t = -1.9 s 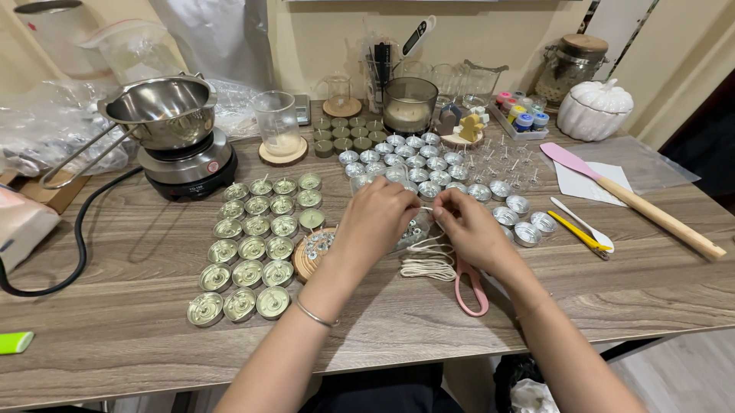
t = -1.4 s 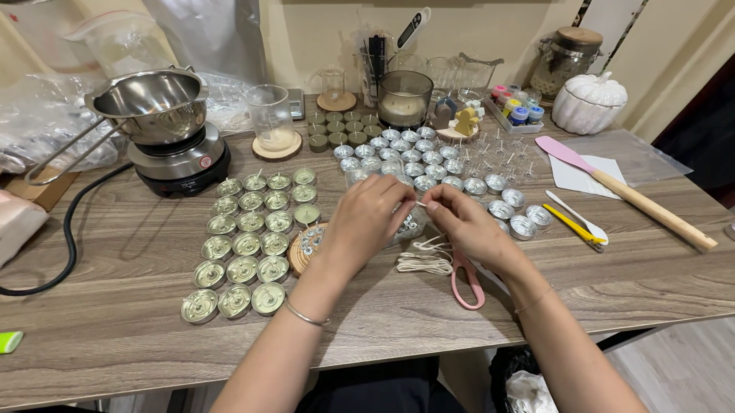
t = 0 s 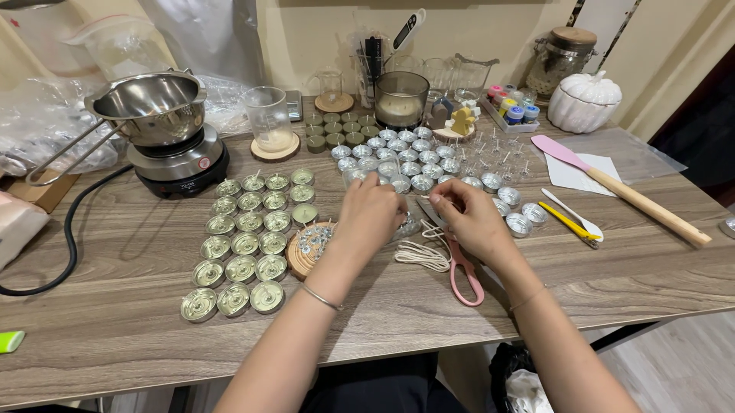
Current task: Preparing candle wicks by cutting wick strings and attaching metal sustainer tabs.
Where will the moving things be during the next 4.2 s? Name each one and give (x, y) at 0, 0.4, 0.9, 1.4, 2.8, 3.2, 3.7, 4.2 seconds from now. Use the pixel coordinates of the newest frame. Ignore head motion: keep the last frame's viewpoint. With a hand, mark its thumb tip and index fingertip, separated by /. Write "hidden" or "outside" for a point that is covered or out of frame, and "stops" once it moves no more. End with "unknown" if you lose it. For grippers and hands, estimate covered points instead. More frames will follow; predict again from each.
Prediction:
pink-handled scissors: (456, 255) (456, 255) (456, 255) (456, 255) (456, 255) (456, 255) (457, 243) (480, 262)
left hand: (400, 219)/(400, 212) (407, 215)/(404, 210) (404, 197)/(402, 195) (410, 204)/(413, 194) (415, 204)/(418, 195) (418, 204)/(419, 195) (411, 198)/(413, 190) (405, 189)/(408, 183)
right hand: (431, 200)/(433, 202) (428, 205)/(431, 203) (423, 208)/(427, 206) (424, 205)/(430, 203) (428, 200)/(423, 201) (427, 201)/(425, 203) (468, 279)/(489, 242) (482, 276)/(517, 237)

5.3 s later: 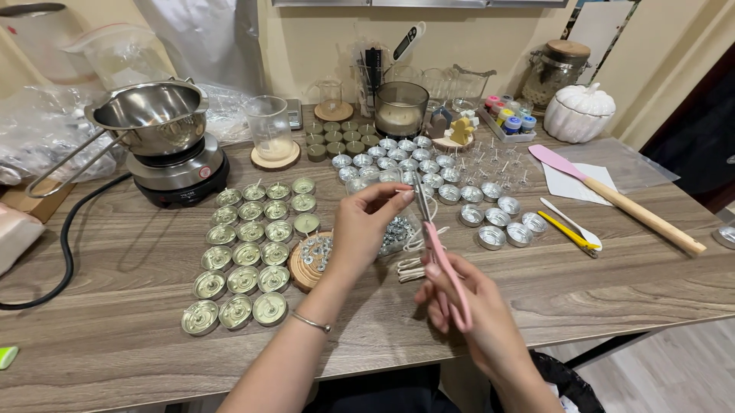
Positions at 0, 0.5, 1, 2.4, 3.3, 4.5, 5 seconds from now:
pink-handled scissors: (435, 247) (425, 240) (427, 235) (432, 237) (492, 256) (479, 280) (479, 280)
bundle of white wick string: (411, 266) (405, 270) (408, 269) (420, 259) (420, 259) (420, 259) (434, 254)
metal wick sustainer tab: (412, 192) (411, 193) (415, 196) (424, 201) hidden hidden hidden
left hand: (407, 197)/(410, 191) (408, 198)/(411, 193) (411, 202)/(413, 197) (421, 205)/(423, 200) (336, 248)/(332, 235) (394, 213)/(394, 205) (396, 209)/(398, 208)
right hand: (434, 268)/(420, 261) (418, 258)/(412, 259) (419, 252)/(411, 250) (437, 253)/(410, 253) (493, 270)/(506, 244) (436, 219)/(434, 209) (444, 207)/(446, 204)

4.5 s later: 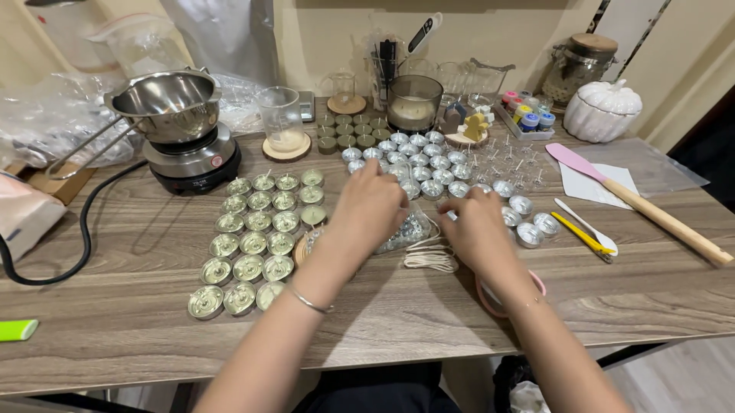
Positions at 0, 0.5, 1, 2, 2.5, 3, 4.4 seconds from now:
left hand: (400, 214)/(400, 206) (403, 210)/(404, 209) (413, 204)/(411, 203) (416, 199)/(426, 196) (429, 210)/(425, 204) (429, 208)/(426, 202) (436, 212)/(440, 186)
right hand: (443, 221)/(442, 211) (452, 209)/(454, 206) (444, 207)/(442, 203) (439, 208)/(439, 207) (439, 207)/(439, 207) (436, 211)/(439, 209) (444, 211)/(448, 202)

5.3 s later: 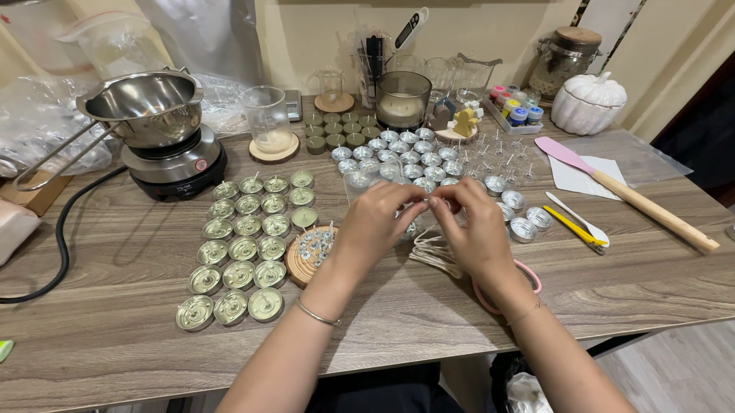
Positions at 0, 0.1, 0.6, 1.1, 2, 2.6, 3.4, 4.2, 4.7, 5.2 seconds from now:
pink-handled scissors: (479, 287) (479, 287) (479, 287) (479, 287) (479, 287) (479, 287) (479, 287) (473, 246) (539, 239) (435, 250)
bundle of white wick string: (435, 254) (435, 254) (434, 259) (440, 258) (440, 263) (438, 261) (438, 260) (437, 255) (434, 255) (421, 256)
metal wick sustainer tab: (427, 198) (426, 200) (432, 193) (432, 195) (428, 199) (425, 205) (430, 200) (419, 184) (411, 178) (408, 174)
left hand: (425, 208)/(424, 196) (425, 210)/(424, 199) (433, 206)/(430, 186) (429, 201)/(430, 190) (421, 202)/(421, 193) (423, 205)/(423, 197) (423, 206)/(425, 197) (414, 191)/(416, 186) (410, 185)/(410, 180) (403, 181)/(404, 176)
right hand: (431, 202)/(434, 199) (432, 201)/(433, 203) (443, 193)/(433, 193) (438, 197)/(435, 200) (437, 206)/(430, 200) (435, 205)/(427, 201) (440, 207)/(433, 202) (478, 285)/(495, 255) (546, 258)/(556, 230) (441, 264)/(428, 291)

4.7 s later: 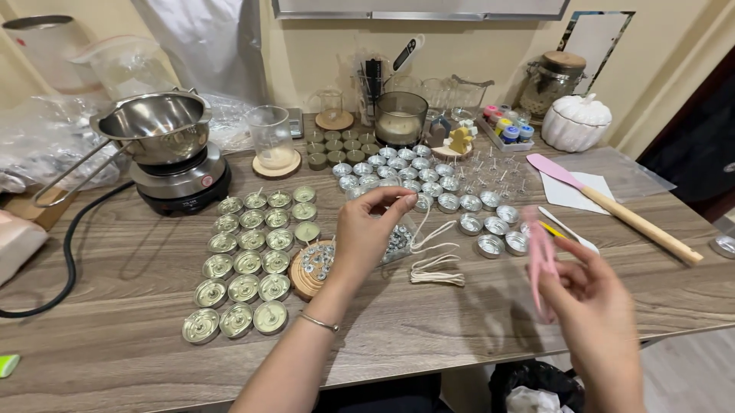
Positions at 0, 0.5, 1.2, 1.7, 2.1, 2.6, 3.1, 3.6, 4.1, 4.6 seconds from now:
pink-handled scissors: (539, 252) (444, 259) (438, 259) (438, 255) (441, 260) (465, 253) (481, 235) (481, 269) (476, 252) (484, 282)
bundle of white wick string: (435, 268) (423, 269) (417, 270) (416, 270) (417, 269) (431, 258) (431, 258) (431, 258) (431, 258) (435, 268)
metal wick sustainer tab: (415, 194) (412, 190) (416, 200) (424, 205) (428, 207) (396, 181) hidden hidden hidden hidden
left hand: (413, 200)/(413, 196) (407, 197)/(407, 192) (414, 204)/(414, 200) (421, 211)/(423, 207) (425, 213)/(427, 209) (393, 180)/(394, 179) (341, 264)/(342, 254) (343, 259)/(339, 253) (412, 233)/(412, 219) (418, 216)/(420, 207)
right hand: (544, 271)/(553, 244) (444, 277)/(431, 304) (431, 269)/(425, 291) (424, 263)/(425, 282) (427, 264)/(439, 287) (460, 259)/(443, 265) (516, 246)/(482, 235) (491, 289)/(507, 263) (470, 251)/(476, 240) (432, 234)/(443, 238)

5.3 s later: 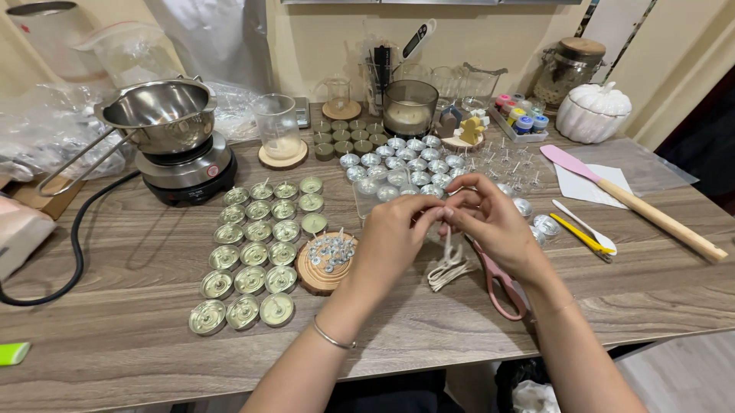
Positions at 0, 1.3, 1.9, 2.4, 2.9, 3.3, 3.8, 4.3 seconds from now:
left hand: (439, 209)/(439, 201) (431, 214)/(431, 208) (424, 222)/(421, 218) (408, 213)/(404, 197) (406, 209)/(404, 209) (404, 213)/(402, 212) (428, 198)/(426, 197) (435, 205)/(436, 197)
right hand: (450, 210)/(449, 193) (440, 214)/(435, 212) (431, 225)/(433, 220) (449, 206)/(447, 207) (454, 204)/(453, 202) (451, 207)/(452, 205) stops

